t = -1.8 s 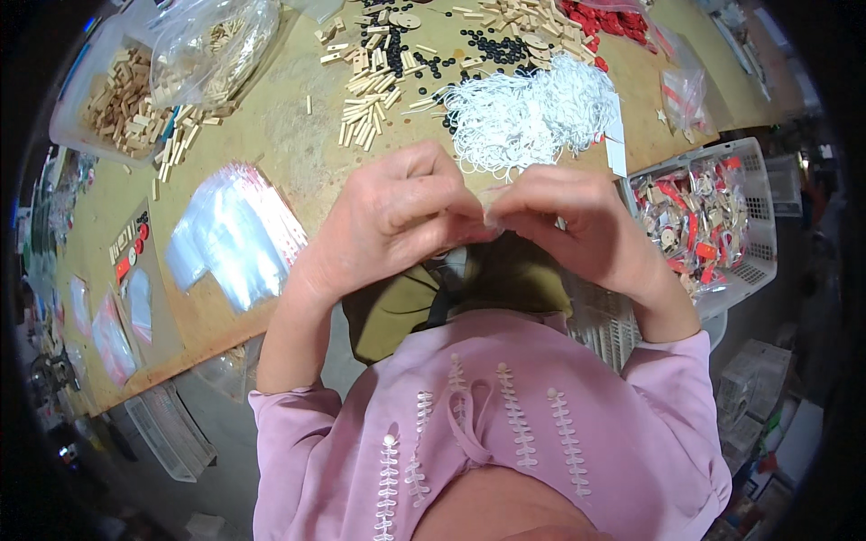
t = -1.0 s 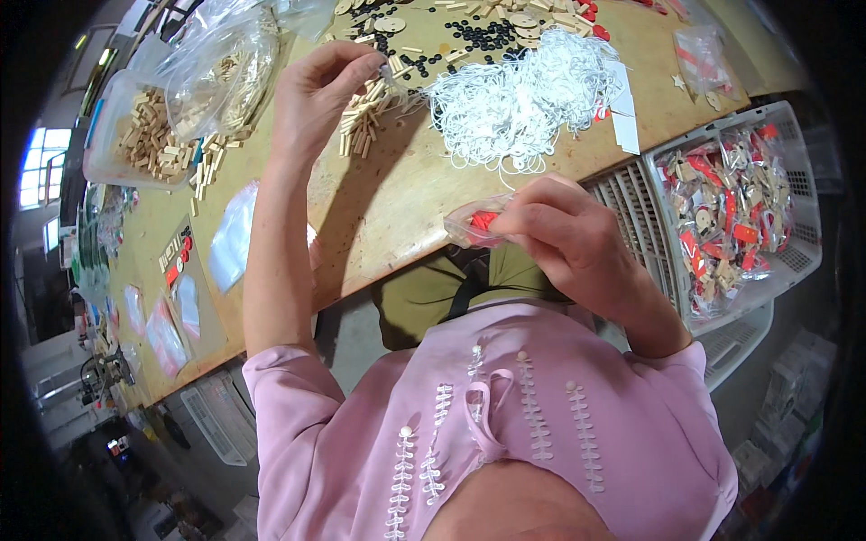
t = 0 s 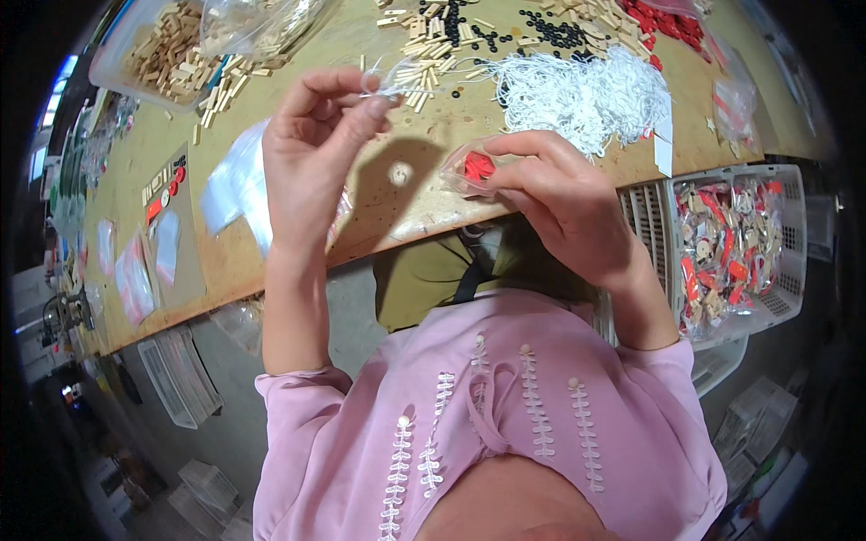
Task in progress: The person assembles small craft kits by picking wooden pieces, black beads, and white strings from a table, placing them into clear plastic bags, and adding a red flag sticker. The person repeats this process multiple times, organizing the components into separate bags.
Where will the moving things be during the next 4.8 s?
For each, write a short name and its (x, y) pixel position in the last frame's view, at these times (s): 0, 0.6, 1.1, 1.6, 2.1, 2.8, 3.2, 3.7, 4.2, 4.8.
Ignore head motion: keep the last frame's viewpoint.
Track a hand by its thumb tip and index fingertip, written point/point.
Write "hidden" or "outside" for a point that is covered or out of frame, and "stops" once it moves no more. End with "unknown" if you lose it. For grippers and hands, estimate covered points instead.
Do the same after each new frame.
clear zip bag of kit parts: (472, 170) (460, 189) (461, 182) (465, 175) (474, 187) (466, 220) (628, 224) hidden hidden hidden
white string: (386, 84) (450, 188) (468, 184) (471, 171) hidden hidden hidden hidden hidden hidden
clear zip bag: hidden hidden hidden hidden hidden hidden hidden hidden (280, 207) (406, 202)
left hand: (381, 98)/(372, 84) (468, 227)/(446, 191) (477, 235)/(464, 185) (464, 206)/(434, 139) (446, 164)/(457, 155) (448, 203)/(444, 198) (486, 247)/(485, 239) (352, 203)/(344, 209) (288, 220)/(283, 222) (388, 210)/(379, 209)
right hand: (510, 190)/(496, 178) (484, 215)/(471, 205) (492, 204)/(480, 196) (504, 189)/(493, 180) (508, 153)/(496, 142) (489, 197)/(485, 187) (668, 215)/(664, 205) (668, 190)/(661, 176) (437, 226)/(427, 218) (422, 216)/(418, 219)

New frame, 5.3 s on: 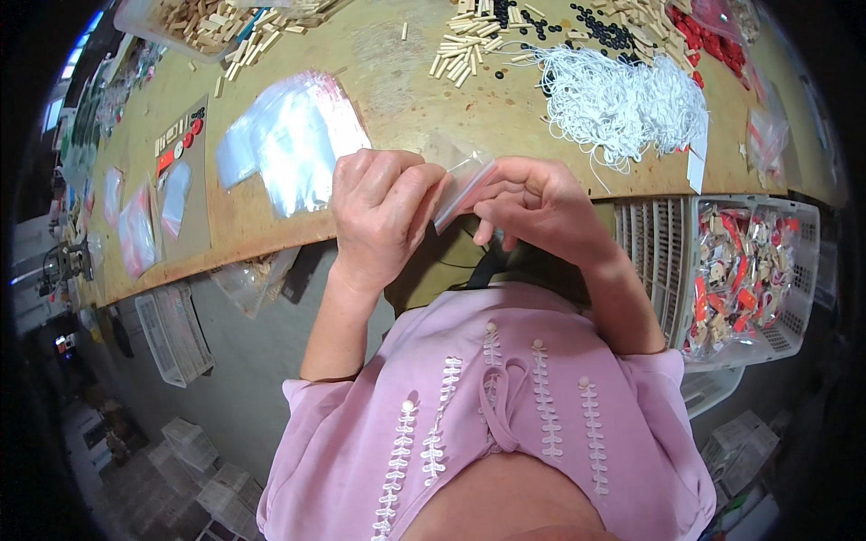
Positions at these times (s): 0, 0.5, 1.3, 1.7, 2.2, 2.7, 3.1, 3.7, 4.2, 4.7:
clear zip bag: (460, 176) (482, 173) (452, 190) (413, 236) (436, 194) (463, 178) (450, 183) (497, 173) (477, 199) (484, 196)
small bunch of wooden pieces: hidden hidden hidden hidden hidden (261, 32) (450, 143) (499, 194) hidden hidden
wooden blocks with holes: hidden hidden hidden hidden hidden hidden hidden outside (475, 172) hidden
left hand: (440, 183)/(432, 178) (467, 190)/(461, 173) (442, 228)/(432, 226) (389, 237)/(392, 226) (273, 49)/(263, 46) (267, 48)/(268, 42) (435, 155)/(444, 117) outside (461, 179)/(491, 155) (461, 81)/(429, 70)
right hand: (475, 205)/(470, 208) (492, 187)/(489, 203) (481, 186)/(478, 190) (462, 230)/(448, 222) (471, 196)/(460, 191) (496, 179)/(491, 176) (482, 182)/(476, 179) (539, 189)/(534, 182) (501, 209)/(492, 195) (511, 212)/(505, 203)

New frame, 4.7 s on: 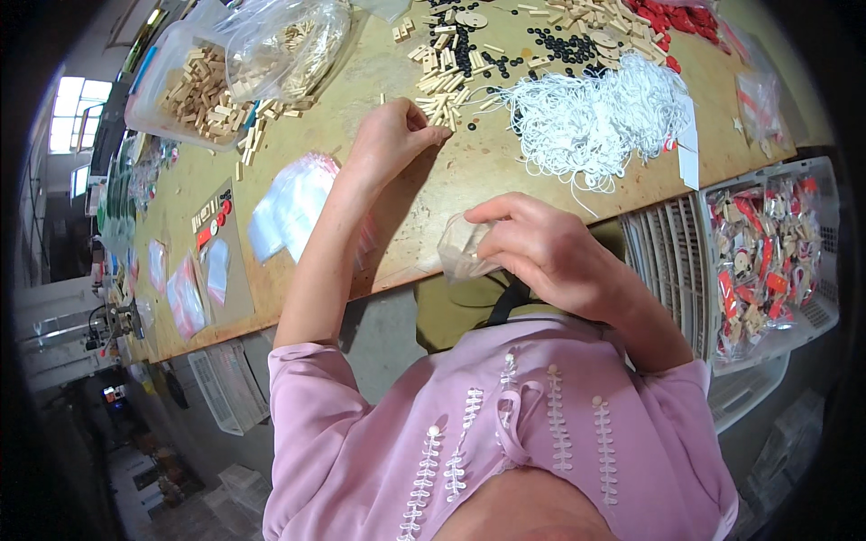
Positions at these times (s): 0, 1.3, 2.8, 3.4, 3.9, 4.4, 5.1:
clear zip bag: (467, 249) (458, 239) (524, 212) (519, 212) (540, 208) (548, 200) (527, 214)
thin wooden sticks: (441, 124) (452, 206) hidden hidden hidden hidden hidden
pinch of black beads: hidden hidden (531, 173) (520, 243) hidden hidden hidden
pinch of black beads: hidden hidden hidden (504, 62) (504, 65) (530, 82) (531, 243)
left hand: (444, 136)/(415, 131) (448, 194)/(447, 177) (520, 177)/(535, 162) (486, 69)/(496, 56) (491, 65)/(498, 57) (519, 85)/(525, 80) (477, 54)/(479, 44)
right hand: (494, 258)/(486, 252) (492, 253)/(481, 245) (554, 207)/(548, 200) (550, 220)/(544, 210) (566, 215)/(563, 206) (576, 203)/(572, 192) (556, 221)/(552, 209)

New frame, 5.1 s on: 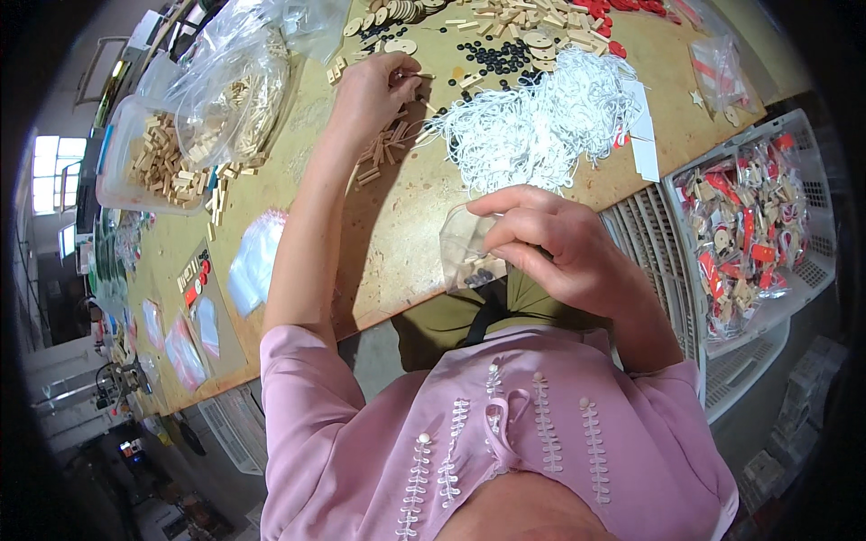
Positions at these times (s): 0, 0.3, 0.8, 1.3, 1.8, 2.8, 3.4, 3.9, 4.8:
clear zip bag: (471, 250) (486, 244) (499, 226) (533, 209) (546, 202) (494, 213) (494, 211) (535, 181) (519, 206)
pinch of black beads: hidden (423, 77) (508, 189) (533, 239) (547, 226) (503, 234) hidden hidden hidden
rectangular wooden blocks: hidden hidden hidden hidden (453, 17) (486, 155) (500, 231) hidden hidden
left hand: (414, 82)/(415, 71) (416, 84)/(412, 73) (505, 194)/(513, 179) (432, 31)/(434, 20) (456, 17)/(456, 17) (478, 165)/(481, 150) (482, 76)/(482, 68) (527, 75)/(532, 64) (490, 24)/(481, 26)
right hand: (503, 251)/(494, 242) (512, 244)/(508, 236) (528, 219)/(520, 212) (561, 208)/(561, 199) (571, 184)/(569, 176) (516, 199)/(513, 193) (517, 214)/(513, 206) (556, 193)/(551, 182) (542, 211)/(541, 198)

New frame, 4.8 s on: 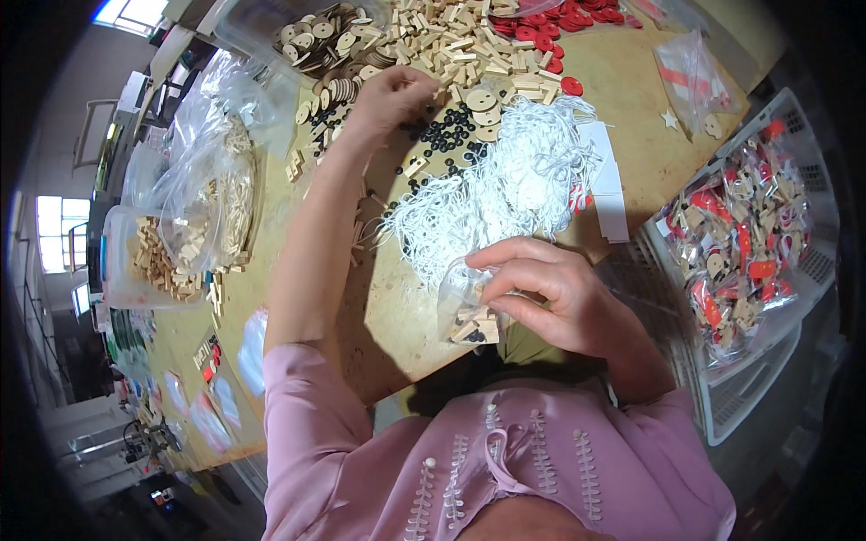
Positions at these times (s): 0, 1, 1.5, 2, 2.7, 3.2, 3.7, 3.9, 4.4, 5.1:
clear zip bag: (470, 306) (452, 307) (402, 345) (397, 346) (409, 320) (425, 286) (422, 341) (412, 362) (394, 321) (389, 301)
handful of wooden blocks: (438, 89) (426, 202) (358, 277) (393, 344) hidden hidden hidden hidden hidden hidden
round wooden disc: hidden hidden (292, 213) (292, 213) (360, 126) (407, 209) (414, 336) (402, 332) (372, 322) (392, 297)
red plastic wheels: hidden hidden hidden hidden hidden hidden hidden hidden (531, 132) (570, 45)
left hand: (433, 84)/(426, 86) (421, 212)/(418, 197) (308, 216)/(382, 239) (269, 240)/(348, 252) (353, 128)/(351, 115) (394, 203)/(387, 180) (405, 326)/(400, 306) (400, 347)/(393, 334) (359, 303)/(350, 298) (381, 298)/(370, 295)
right hand: (495, 306)/(491, 295) (479, 302)/(473, 297) (424, 334)/(422, 331) (412, 338)/(410, 336) (444, 319)/(431, 313) (457, 292)/(449, 285) (449, 315)/(438, 312) (441, 337)/(427, 333) (469, 229)/(447, 199) (571, 52)/(575, 49)

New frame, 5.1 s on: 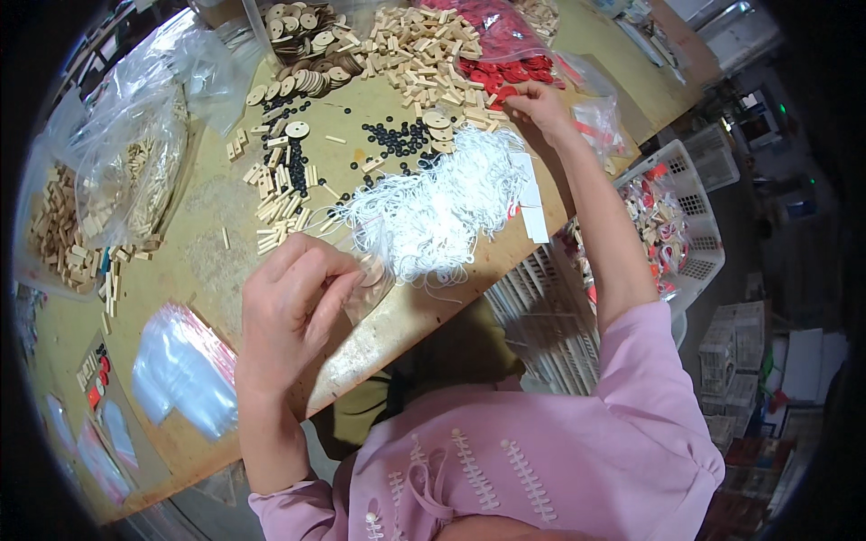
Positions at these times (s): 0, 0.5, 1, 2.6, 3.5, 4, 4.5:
clear zip bag: (363, 277) (355, 269) (349, 269) (332, 250) (327, 248) (323, 249) (319, 266)
red plastic wheels: (505, 93) (493, 80) (430, 101) (326, 259) (336, 260) (332, 268) (311, 298)
red flag sticker: (536, 226) (536, 226) (536, 226) (536, 226) (535, 224) (535, 224) (554, 205)
left hand: (351, 276)/(344, 269) (342, 267)/(332, 261) (344, 259)/(337, 249) (293, 237)/(291, 221) (298, 235)/(293, 220) (299, 237)/(293, 224) (287, 272)/(285, 261)
right hand: (500, 99)/(504, 98) (483, 89)/(494, 82) (439, 117)/(440, 104) (557, 159)/(551, 155) (543, 236)/(546, 226) (543, 234)/(544, 225) (576, 191)/(574, 177)

